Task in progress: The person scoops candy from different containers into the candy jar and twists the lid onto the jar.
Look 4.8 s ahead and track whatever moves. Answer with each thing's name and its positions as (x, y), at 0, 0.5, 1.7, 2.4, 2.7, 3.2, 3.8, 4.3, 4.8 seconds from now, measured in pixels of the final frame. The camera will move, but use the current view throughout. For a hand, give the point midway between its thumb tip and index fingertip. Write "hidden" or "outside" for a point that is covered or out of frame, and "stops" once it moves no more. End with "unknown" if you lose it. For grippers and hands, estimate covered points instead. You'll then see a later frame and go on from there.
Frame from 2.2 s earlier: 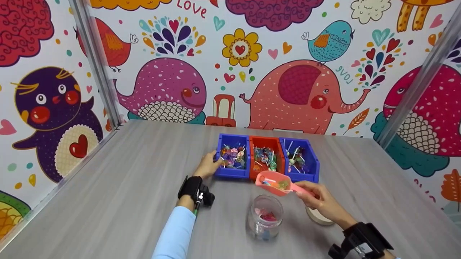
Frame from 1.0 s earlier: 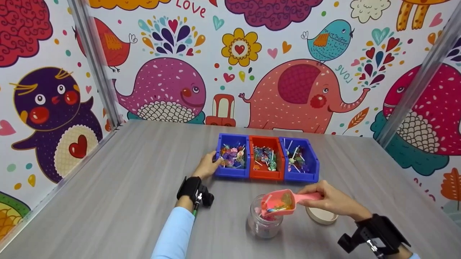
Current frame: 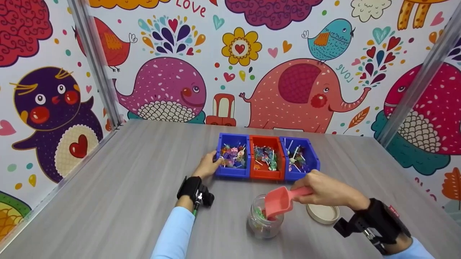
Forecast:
pink plastic scoop: (282, 199) (282, 197) (245, 163) (238, 160) (237, 161) (235, 160) stops
right hand: (291, 203) (292, 203) (257, 165) (245, 155) (243, 158) stops

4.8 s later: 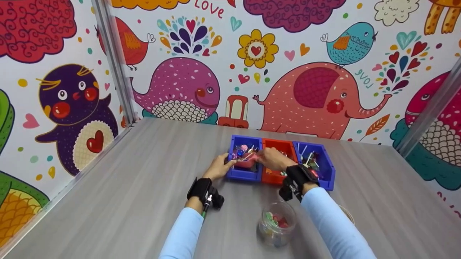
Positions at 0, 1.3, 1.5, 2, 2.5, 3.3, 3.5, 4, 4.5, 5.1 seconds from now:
pink plastic scoop: (247, 160) (249, 154) (250, 153) (252, 154) (253, 154) (255, 151) (258, 151) (266, 153) (275, 151) (288, 155)
right hand: (255, 162) (257, 158) (258, 158) (261, 161) (262, 161) (266, 160) (269, 160) (278, 161) (287, 161) (302, 165)

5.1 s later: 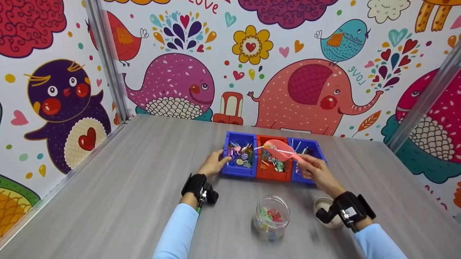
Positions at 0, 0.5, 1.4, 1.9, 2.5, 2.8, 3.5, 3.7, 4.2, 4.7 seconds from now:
pink plastic scoop: (282, 151) (295, 161) (300, 201) (294, 201) (292, 199) (290, 200) (289, 194) (287, 188) (282, 192) (290, 202)
right hand: (296, 161) (311, 172) (317, 201) (311, 200) (303, 199) (300, 204) (301, 199) (299, 194) (297, 197) (302, 205)

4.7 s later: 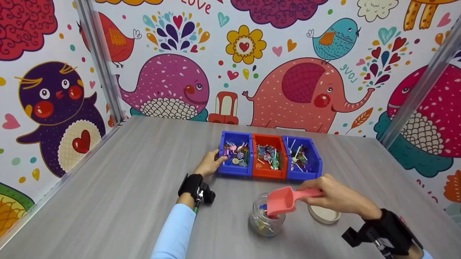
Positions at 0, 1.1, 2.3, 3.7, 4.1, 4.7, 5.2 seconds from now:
pink plastic scoop: (285, 199) (286, 154) (301, 163) stops
round white jar lid: (324, 212) (324, 212) (324, 212) (322, 207) (321, 205) (306, 210) (288, 203)
right hand: (297, 201) (299, 163) (304, 175) (319, 209) (318, 210) (300, 209) (283, 205)

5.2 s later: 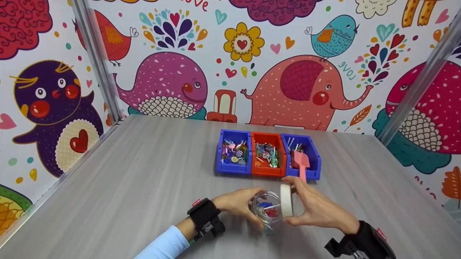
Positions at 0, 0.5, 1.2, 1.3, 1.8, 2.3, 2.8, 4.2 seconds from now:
round white jar lid: (287, 201) (269, 204) stops
right hand: (281, 203) (264, 208) (259, 207) (260, 207) (260, 208) (266, 207) stops

